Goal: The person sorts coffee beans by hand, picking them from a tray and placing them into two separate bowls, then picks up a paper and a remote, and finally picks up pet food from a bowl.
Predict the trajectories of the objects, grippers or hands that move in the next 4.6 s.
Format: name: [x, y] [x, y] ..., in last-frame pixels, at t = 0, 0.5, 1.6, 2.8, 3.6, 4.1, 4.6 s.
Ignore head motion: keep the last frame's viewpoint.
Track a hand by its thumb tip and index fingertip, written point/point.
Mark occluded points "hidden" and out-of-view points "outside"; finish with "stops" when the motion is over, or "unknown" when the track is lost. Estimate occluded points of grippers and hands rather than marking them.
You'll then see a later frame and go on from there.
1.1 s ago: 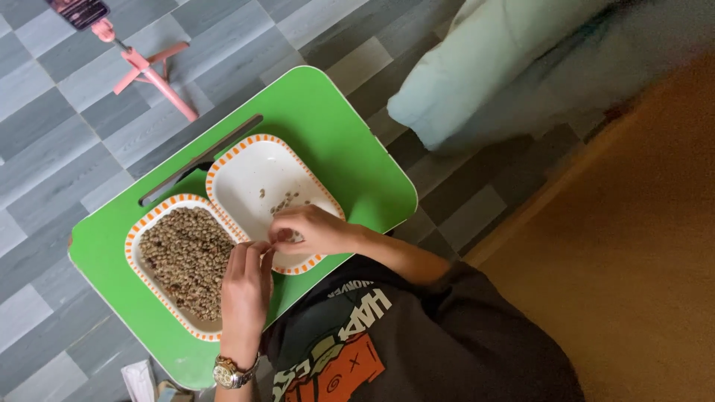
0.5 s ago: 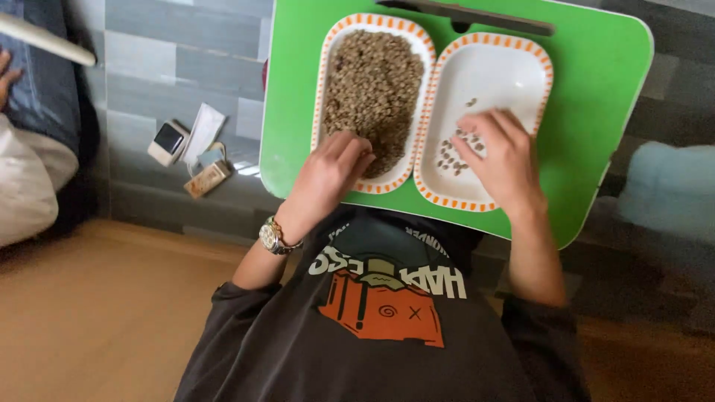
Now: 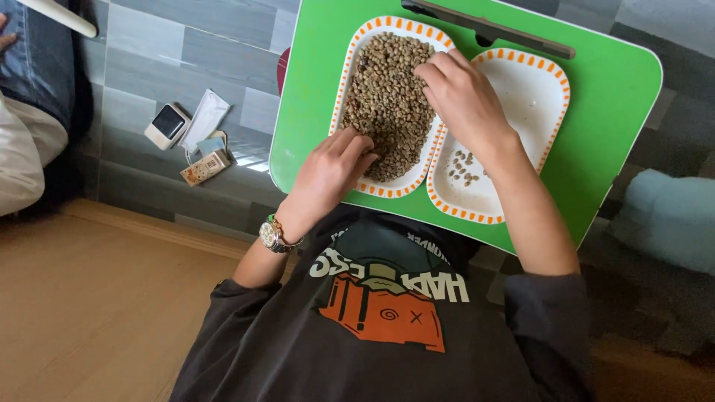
small brown coffee bean: hidden [420, 78] [491, 166] hidden hidden hidden hidden
left hand: [370, 156]/[365, 148] [370, 154]/[365, 145] [374, 100]/[379, 92] [367, 139]/[372, 124] [370, 129]/[379, 121] [473, 149]/[487, 151] [346, 87]/[338, 67]
right hand: [432, 83]/[420, 72] [427, 80]/[420, 74] [493, 176]/[496, 167] [419, 85]/[413, 77] [421, 94]/[421, 94] [495, 166]/[497, 156] [532, 166]/[551, 150]

